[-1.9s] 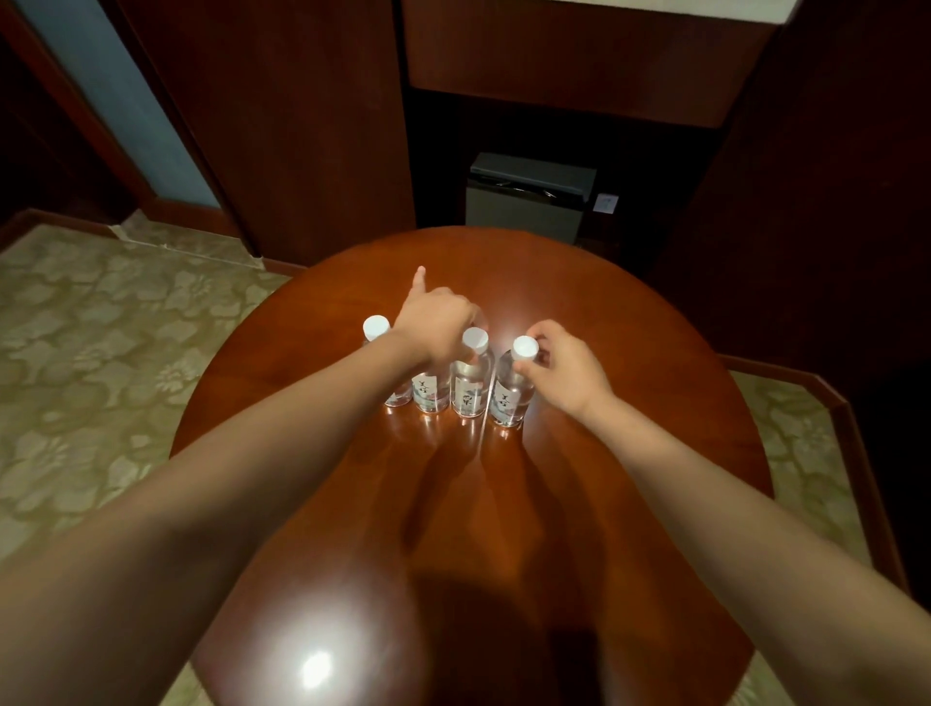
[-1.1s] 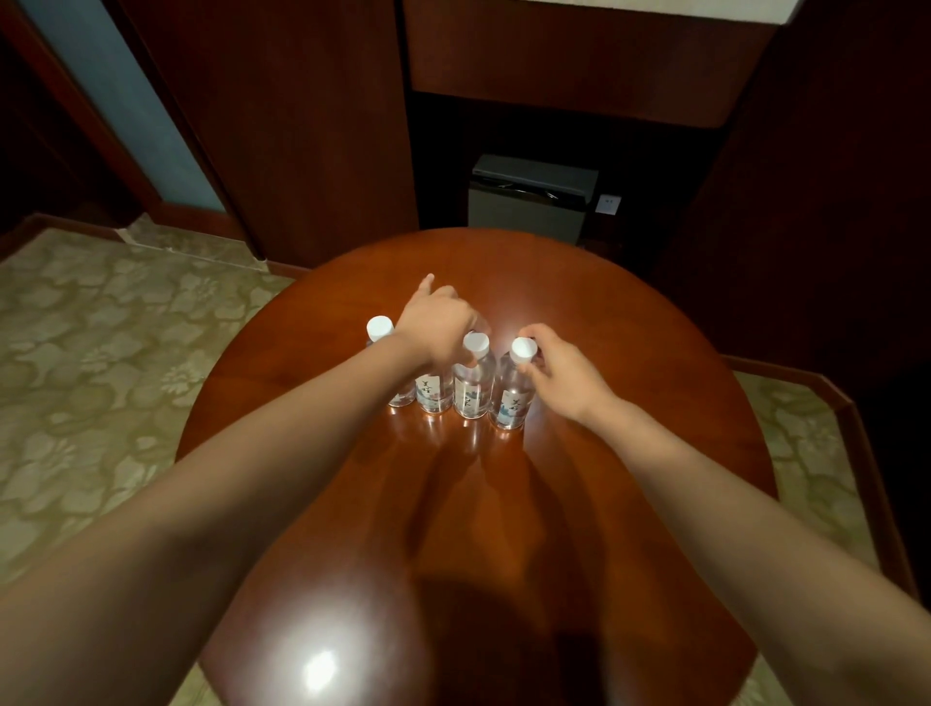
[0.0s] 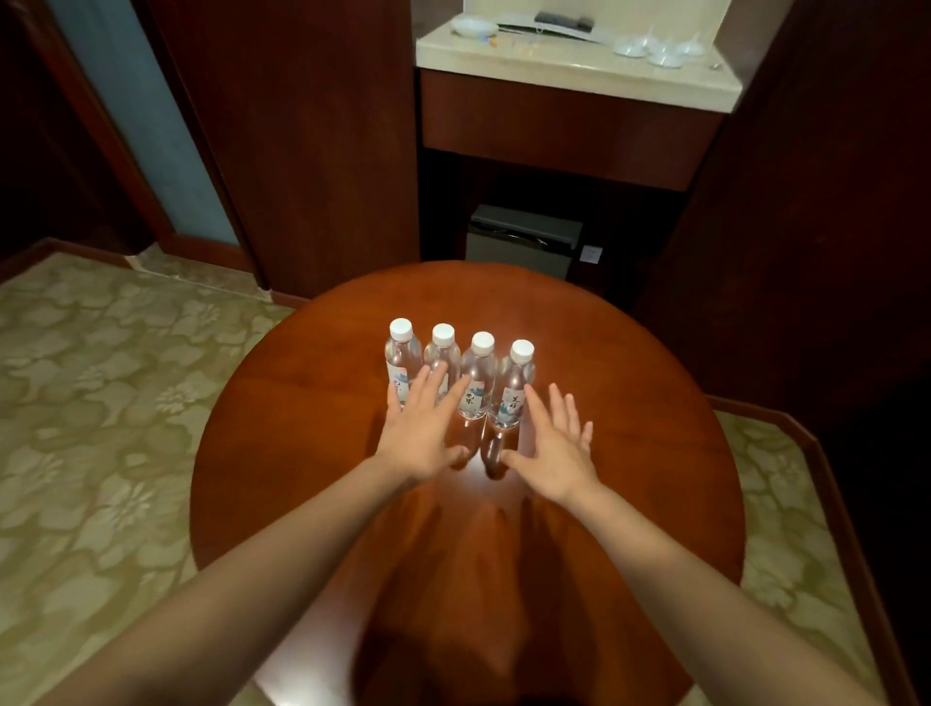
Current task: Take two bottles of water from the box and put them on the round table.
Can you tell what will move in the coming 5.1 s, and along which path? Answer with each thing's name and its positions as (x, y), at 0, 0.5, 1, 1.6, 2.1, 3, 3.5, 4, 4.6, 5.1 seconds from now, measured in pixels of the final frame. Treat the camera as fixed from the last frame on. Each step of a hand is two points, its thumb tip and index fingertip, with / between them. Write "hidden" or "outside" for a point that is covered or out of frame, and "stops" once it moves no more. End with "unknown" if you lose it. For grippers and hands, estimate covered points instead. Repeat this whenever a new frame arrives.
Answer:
left hand: (469, 444)/(467, 367) (450, 511)/(421, 438) outside/(271, 684) unknown
right hand: (500, 449)/(529, 379) (478, 520)/(484, 429) outside/(349, 595) unknown

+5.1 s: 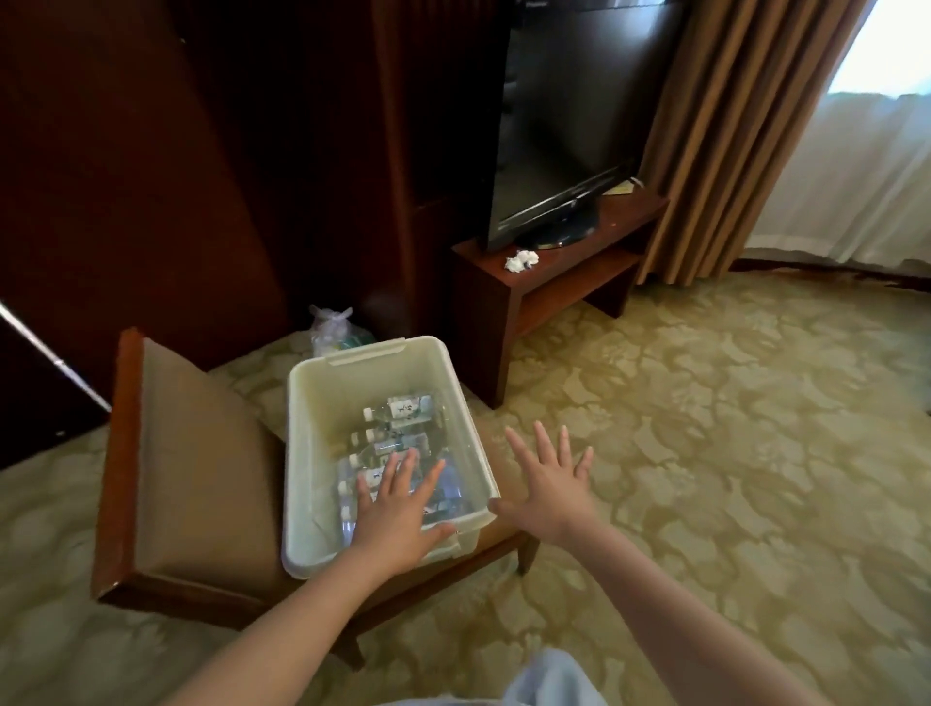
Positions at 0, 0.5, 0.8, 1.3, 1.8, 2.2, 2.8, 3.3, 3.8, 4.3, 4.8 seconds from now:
clear water bottle with white cap: hidden hidden hidden hidden (396, 532) (396, 532) (396, 532) (396, 532) (396, 526) (398, 524) (402, 513)
left hand: (456, 517)/(439, 451) (470, 453)/(423, 425) (475, 459)/(422, 446) (440, 445)/(389, 446) (422, 449)/(378, 470) (417, 473)/(380, 504) (415, 459)/(387, 497) (413, 493)/(387, 531) (417, 502)/(379, 537) (406, 522)/(382, 542) (412, 514)/(376, 536)
right hand: (489, 496)/(509, 420) (495, 419)/(471, 364) (490, 420)/(451, 376) (455, 407)/(410, 377) (421, 419)/(371, 415) (407, 431)/(362, 441) (408, 430)/(369, 441) (403, 418)/(358, 418) (405, 416)/(353, 413) (404, 419)/(358, 421) (402, 419)/(366, 417)

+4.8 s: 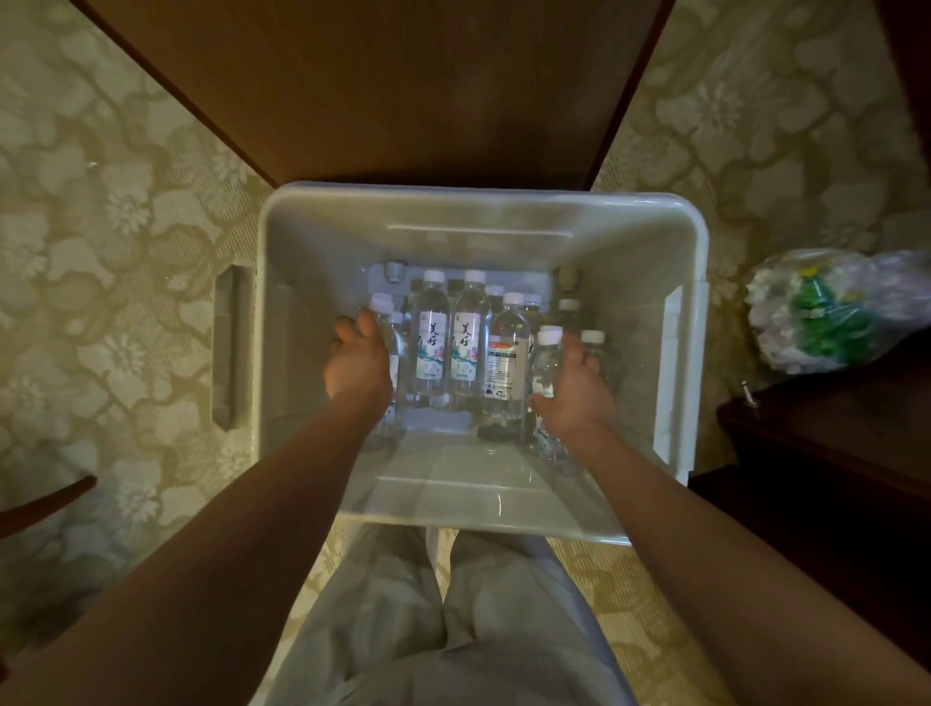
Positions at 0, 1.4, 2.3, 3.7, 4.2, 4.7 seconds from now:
clear water bottle with white cap: (380, 357) outside outside outside hidden hidden
clear water bottle with white cap: (547, 387) outside outside hidden hidden hidden
left hand: (365, 372)/(353, 318) outside unknown
right hand: (534, 397)/(567, 336) outside outside unknown

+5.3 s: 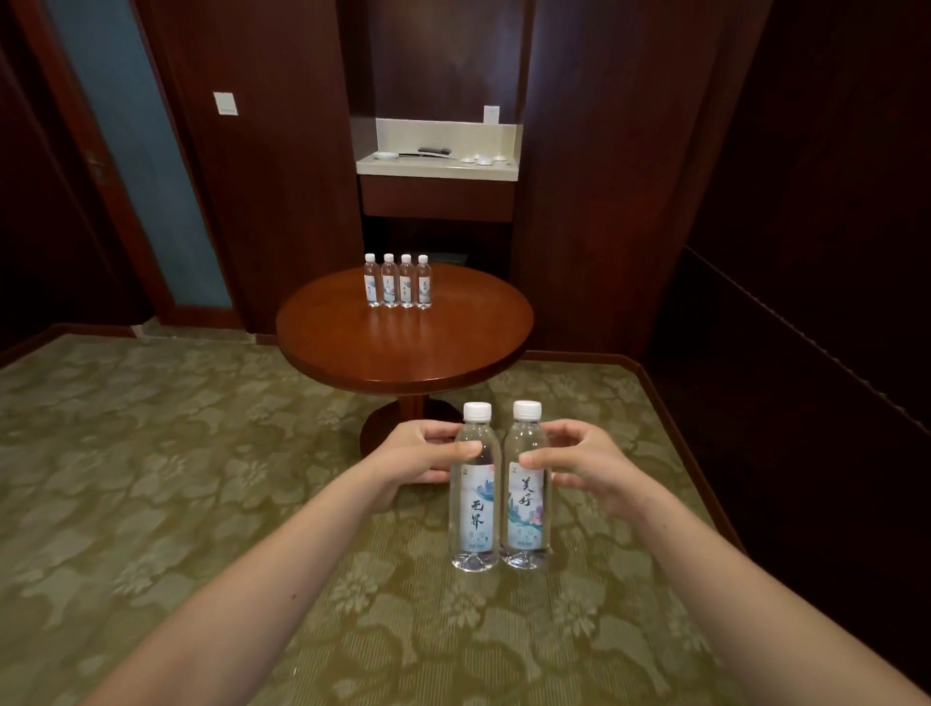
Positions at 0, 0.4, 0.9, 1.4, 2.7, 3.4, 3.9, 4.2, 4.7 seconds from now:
clear water bottle with white cap: (476, 488) (480, 359) (479, 290) (468, 264) (458, 278) (441, 277) stops
clear water bottle with white cap: (525, 486) (513, 360) (501, 296) (487, 269) (474, 282) (458, 280) stops
left hand: (483, 448)/(475, 432) (486, 328)/(482, 324) (483, 270)/(481, 264) (470, 254)/(467, 245) (459, 266)/(459, 262) (444, 262)/(444, 259) (441, 262)/(441, 260) (441, 263)/(441, 260) (447, 272)/(438, 249)
right hand: (521, 465)/(527, 432) (511, 343)/(514, 327) (501, 283)/(504, 273) (487, 260)/(492, 252) (473, 274)/(473, 266) (460, 270)/(458, 264) (456, 270)/(456, 263) (456, 268)/(456, 262) (456, 271)/(462, 250)

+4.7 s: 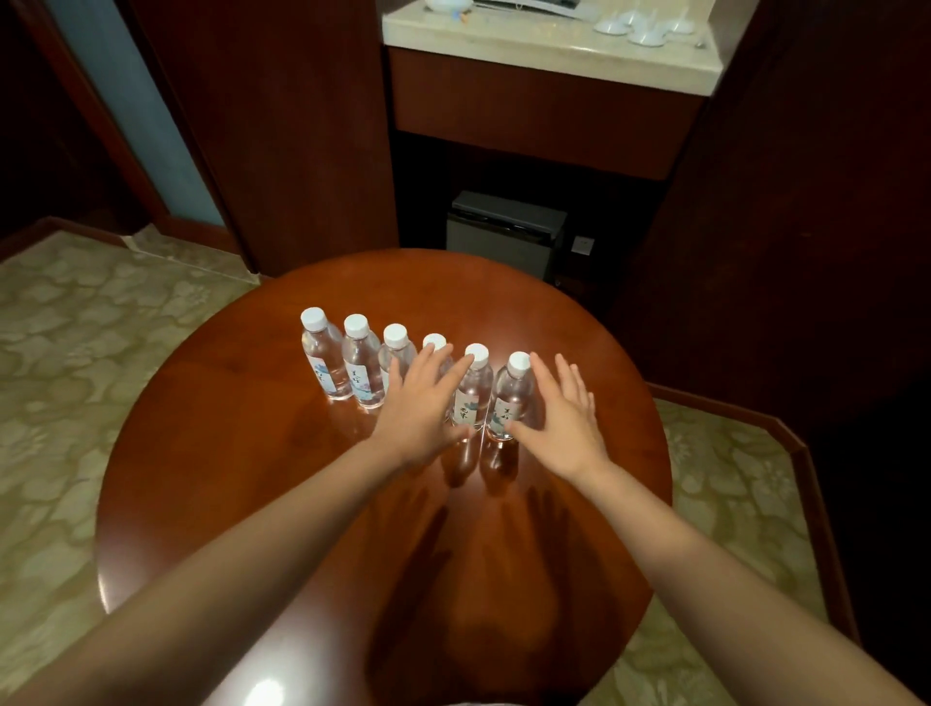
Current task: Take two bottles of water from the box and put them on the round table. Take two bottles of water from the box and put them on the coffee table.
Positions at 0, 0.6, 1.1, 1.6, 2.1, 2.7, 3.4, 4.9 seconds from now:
left hand: (478, 424)/(470, 347) (434, 510)/(398, 431) (375, 637)/(278, 586) outside unknown
right hand: (505, 420)/(534, 351) (466, 525)/(470, 433) (412, 621)/(369, 516) outside unknown

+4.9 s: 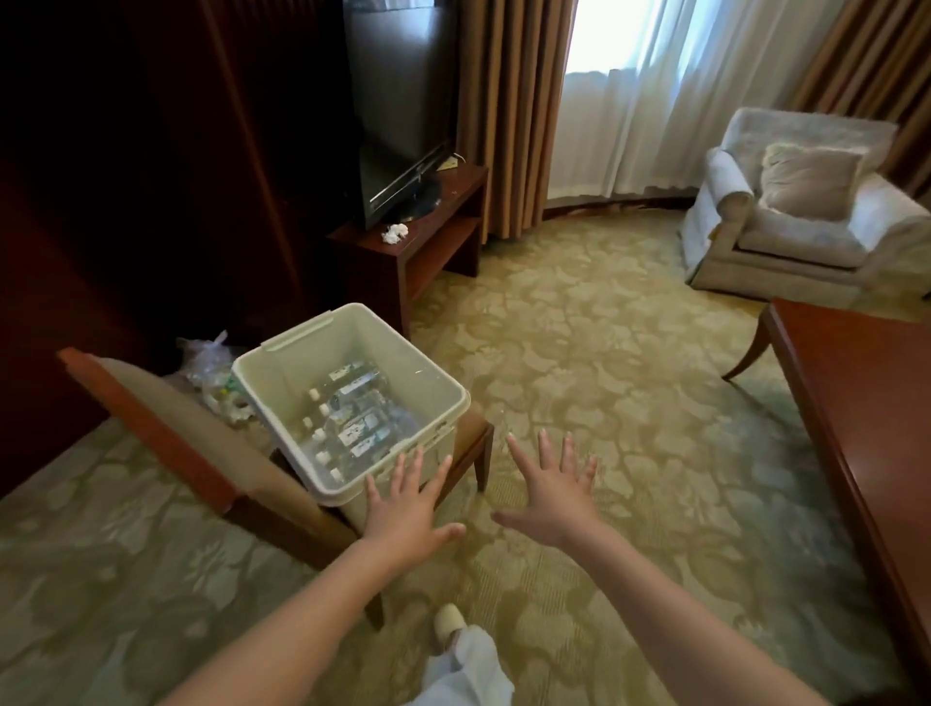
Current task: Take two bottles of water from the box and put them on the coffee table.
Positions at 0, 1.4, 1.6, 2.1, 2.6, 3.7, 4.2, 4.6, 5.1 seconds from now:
clear water bottle with white cap: hidden (398, 452) (398, 452) (398, 452) (398, 452) (397, 455) (393, 432) (387, 394) (492, 344)
clear water bottle with white cap: hidden (354, 438) (354, 438) (354, 438) (354, 438) (358, 446) (364, 437) (356, 402) (455, 349)
left hand: (467, 520)/(445, 448) (422, 364)/(374, 368) (408, 372)/(362, 380) (394, 384)/(356, 410) (382, 405)/(361, 444) (395, 448)/(386, 483) (390, 428)/(381, 459) (376, 390)/(368, 426) (478, 346)/(493, 381)
right hand: (491, 507)/(510, 426) (419, 338)/(374, 318) (411, 341)/(364, 326) (383, 364)/(335, 367) (364, 399)/(325, 422) (371, 460)/(328, 474) (370, 435)/(336, 451) (363, 398)/(326, 417) (469, 347)/(440, 372)

